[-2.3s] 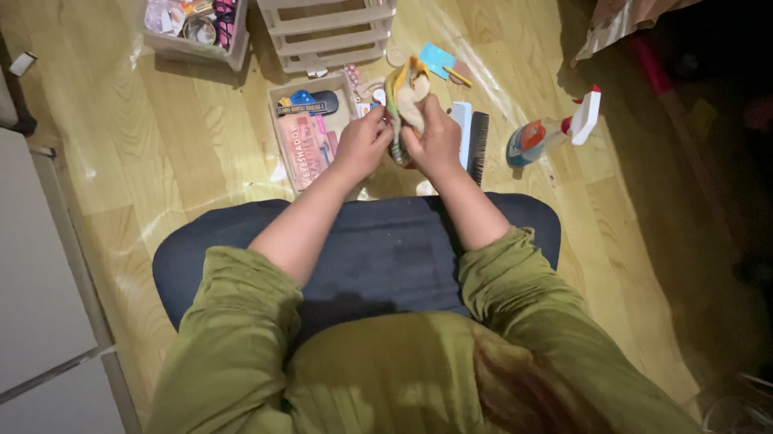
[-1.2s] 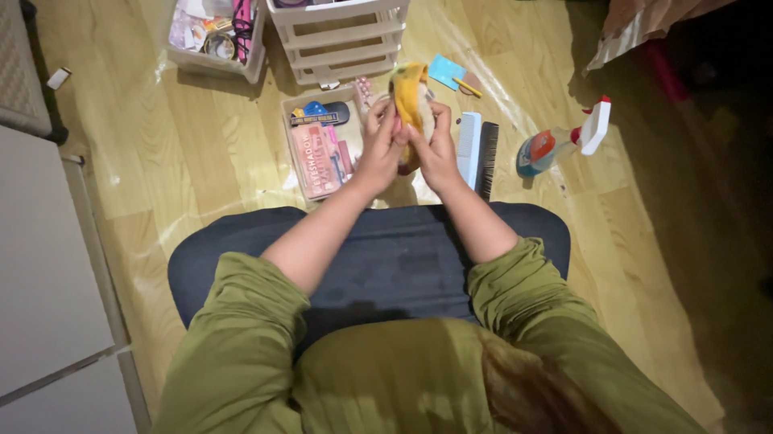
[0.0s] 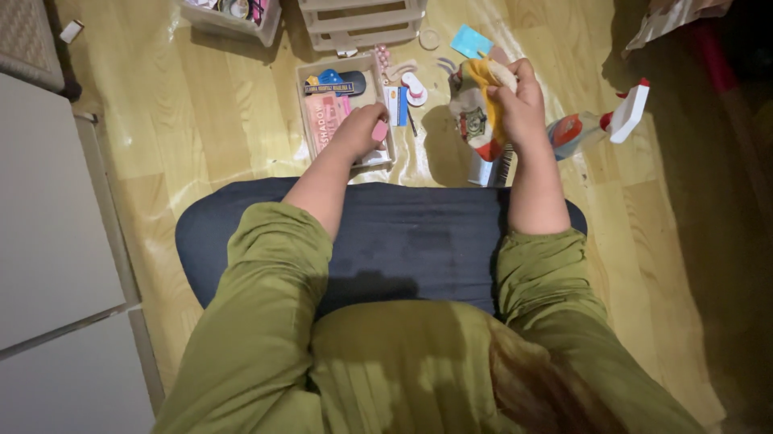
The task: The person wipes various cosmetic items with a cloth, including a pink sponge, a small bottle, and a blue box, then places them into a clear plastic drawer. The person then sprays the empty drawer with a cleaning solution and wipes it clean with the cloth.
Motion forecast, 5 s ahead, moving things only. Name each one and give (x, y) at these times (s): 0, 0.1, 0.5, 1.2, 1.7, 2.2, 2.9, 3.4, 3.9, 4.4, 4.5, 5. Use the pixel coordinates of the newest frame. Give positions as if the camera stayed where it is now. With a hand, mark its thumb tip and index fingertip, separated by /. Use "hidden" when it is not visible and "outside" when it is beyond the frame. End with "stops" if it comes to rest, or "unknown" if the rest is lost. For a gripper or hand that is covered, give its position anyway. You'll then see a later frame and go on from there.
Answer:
yellow and white patterned cloth: (479, 106) (479, 107) (477, 151) (443, 169) (443, 169) (460, 163) (480, 129) (449, 120) (482, 102) (467, 120) (464, 119) (462, 125)
round pink sponge: (380, 130) (377, 136) (381, 148) stops
pink contact lens case: (413, 88) (413, 88) (413, 88) (412, 90) (417, 95) (411, 88) (438, 98) (438, 91) (438, 85) (445, 92) (444, 95) (451, 104)
left hand: (380, 139)/(386, 119) (376, 153)/(380, 125) (366, 145)/(368, 133) (376, 132)/(373, 121) (405, 110)/(398, 93) (400, 85)/(402, 88) (434, 100)/(433, 91) (437, 121)/(444, 93) (435, 96)/(435, 79) (442, 102)/(439, 84) (443, 106)/(440, 84) (449, 123)/(447, 98)
right hand: (493, 89)/(503, 79) (492, 89)/(502, 80) (473, 139)/(475, 121) (412, 128)/(409, 106) (431, 95)/(443, 92) (436, 136)/(451, 131) (510, 94)/(506, 95) (445, 110)/(446, 89) (517, 79)/(486, 78) (488, 96)/(463, 88) (481, 95)/(458, 93) (464, 110)/(453, 98)

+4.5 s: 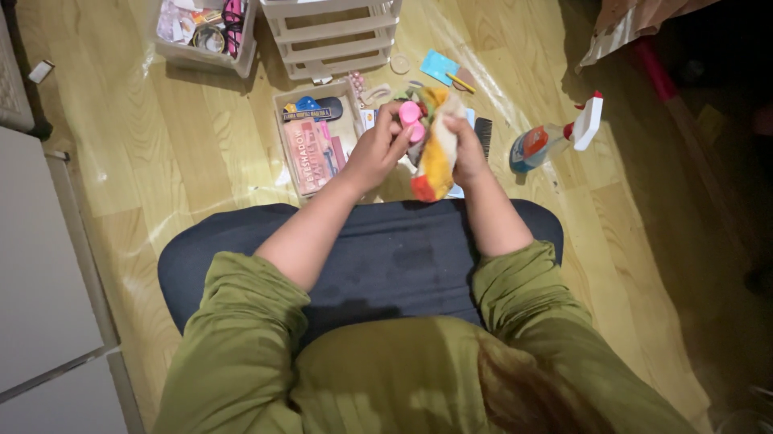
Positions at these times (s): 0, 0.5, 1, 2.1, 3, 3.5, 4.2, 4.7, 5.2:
yellow and white patterned cloth: (435, 141) (433, 147) (454, 131) (437, 165) (446, 165) (432, 179) (392, 190) stops
pink contact lens case: (412, 122) (420, 129) (421, 122) (343, 91) (352, 137) (356, 145) (348, 152) stops
thin black makeup applicator: (388, 144) (388, 144) (388, 144) (388, 144) (388, 144) (388, 144) (387, 149) (362, 141) (348, 138)
left hand: (412, 132)/(408, 111) (419, 148)/(415, 124) (412, 128)/(421, 91) (333, 89)/(342, 77) (347, 145)/(355, 132) (349, 144)/(353, 141) (350, 138)/(354, 128) (349, 143)/(349, 138) (294, 120)/(291, 107)
right hand: (449, 118)/(427, 117) (434, 133)/(422, 122) (484, 100)/(453, 96) (422, 142)/(424, 132) (432, 132)/(436, 126) (408, 160)/(419, 158) (392, 160)/(395, 157) (374, 143)/(377, 139) (361, 141)/(362, 138)

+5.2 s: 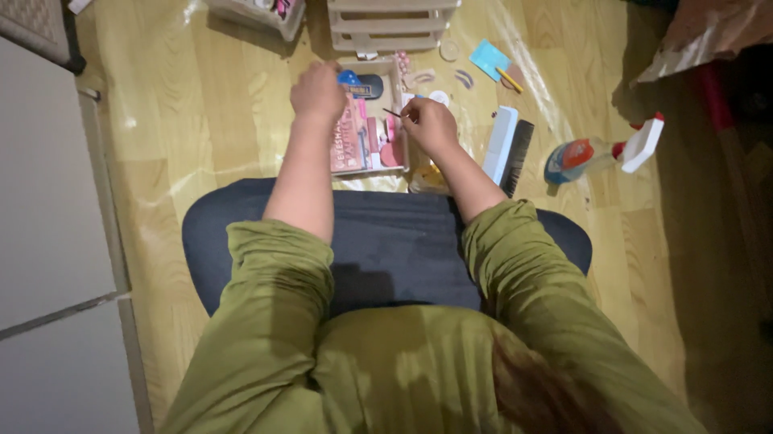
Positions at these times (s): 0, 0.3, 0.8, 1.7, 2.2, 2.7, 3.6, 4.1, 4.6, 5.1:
yellow and white patterned cloth: (429, 180) (429, 180) (429, 180) (429, 180) (429, 180) (429, 180) (429, 180) (429, 180) (429, 180) (449, 162)
thin black makeup applicator: (394, 113) (389, 88) (394, 95) (394, 95) (394, 95) hidden hidden hidden hidden hidden
small white pot of pink blush: (440, 98) (440, 98) (430, 99) (435, 74) (367, 72) (396, 66) (403, 70) (430, 108) (432, 111) (411, 92)
clear round lid: (449, 51) (449, 51) (449, 51) (449, 51) (449, 51) (443, 44) (443, 38) (436, 108) (432, 113) (407, 91)
left hand: (340, 87)/(338, 72) (354, 90)/(356, 76) (363, 93)/(360, 80) (425, 74)/(425, 77) (354, 64)/(347, 70) (386, 80)/(395, 53) (381, 74)/(411, 61) (410, 107)/(431, 96) (420, 104)/(429, 114) (405, 87)/(416, 91)
right hand: (404, 118)/(406, 116) (391, 107)/(393, 100) (426, 112)/(430, 90) (460, 189)/(464, 171) (458, 142)/(463, 135) (442, 59)/(448, 34) (444, 65)/(452, 21) (419, 136)/(437, 88) (419, 133)/(438, 95) (462, 184)/(470, 171)

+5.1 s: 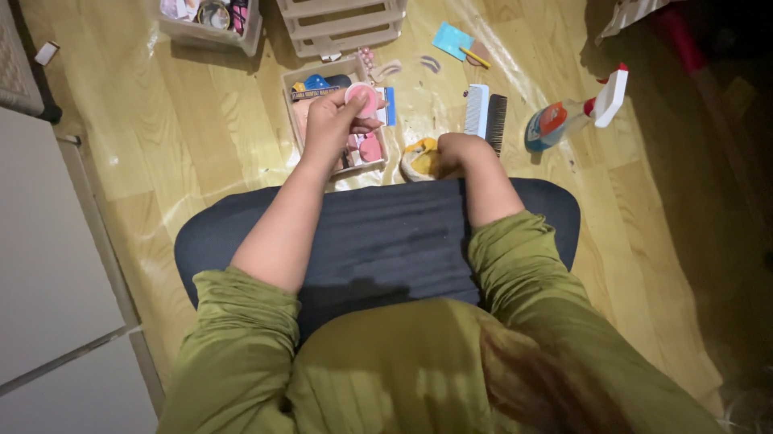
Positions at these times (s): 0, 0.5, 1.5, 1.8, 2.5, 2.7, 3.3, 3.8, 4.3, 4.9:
yellow and white patterned cloth: (424, 159) (428, 117) (390, 122) (389, 115) (411, 126) (384, 123) (362, 140) (375, 113) (368, 118) (396, 122)
small white pot of pink blush: (361, 100) (363, 92) (379, 101) (382, 101) (366, 99) (368, 90) (353, 106) (369, 109) (364, 111) (369, 116)
left hand: (360, 95)/(373, 96) (357, 92)/(369, 88) (364, 97)/(376, 104) (371, 100)/(381, 106) (344, 98)/(366, 105) (362, 99)/(361, 66) (322, 88)/(367, 76) (343, 94)/(382, 81) (345, 102)/(385, 87) (351, 90)/(388, 74)
right hand: (441, 178)/(448, 165) (469, 103)/(470, 99) (388, 133)/(379, 103) (390, 128)/(382, 98) (426, 103)/(408, 94) (387, 136)/(379, 105) (364, 154)/(350, 129) (372, 137)/(367, 102) (369, 139)/(361, 101) (397, 126)/(388, 100)

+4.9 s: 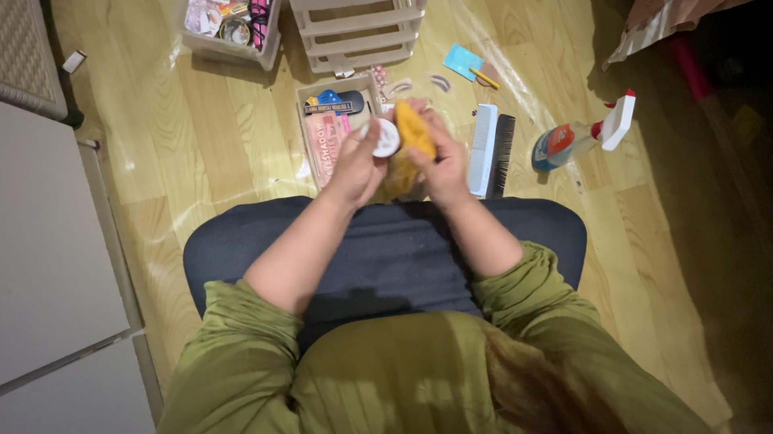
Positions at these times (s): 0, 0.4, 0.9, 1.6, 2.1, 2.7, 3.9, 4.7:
yellow and white patterned cloth: (408, 145) (376, 175) (419, 163) (409, 160) (409, 160) (405, 193) (402, 189) (409, 189)
small white pot of pink blush: (382, 137) (352, 124) (381, 144) (383, 153) (379, 144) (288, 85) (313, 108) (302, 103)
pink beaded hair clip: (379, 76) (379, 76) (379, 76) (379, 76) (379, 76) (379, 76) (379, 76) (394, 55)
left hand: (366, 114)/(402, 98) (331, 107)/(372, 81) (389, 148)/(395, 92) (389, 162)/(400, 94) (397, 151)/(380, 86) (266, 77)/(281, 58) (318, 113)/(314, 100) (372, 78)/(369, 71)
right hand: (409, 149)/(401, 123) (366, 190)/(359, 166) (430, 146)/(415, 135) (410, 157)/(401, 142) (404, 149)/(403, 136) (393, 174)/(404, 178) stops

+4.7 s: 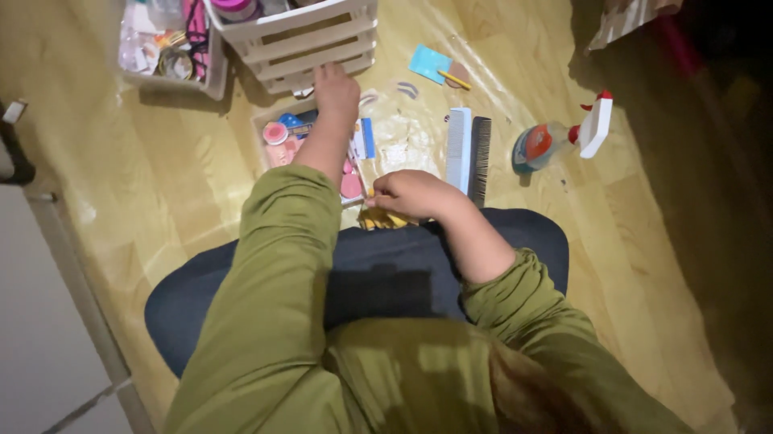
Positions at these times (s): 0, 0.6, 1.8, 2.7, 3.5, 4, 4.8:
yellow and white patterned cloth: (384, 216) (393, 212) (457, 165) (432, 159) (382, 209) (407, 169) (407, 199)
pink beaded hair clip: (343, 87) (355, 69) hidden outside outside (482, 407) outside
left hand: (345, 94)/(342, 87) (349, 65)/(349, 58) (300, 112)/(378, 32) (430, 189)/(456, 119) (361, 124)/(344, 60) (403, 208)/(386, 222) (376, 186)/(392, 202)
right hand: (369, 205)/(384, 202) (378, 194)/(386, 191) (510, 104)/(480, 97) (432, 195)/(431, 133) (390, 229)/(364, 157) (428, 162)/(406, 144) (400, 215)/(391, 162)

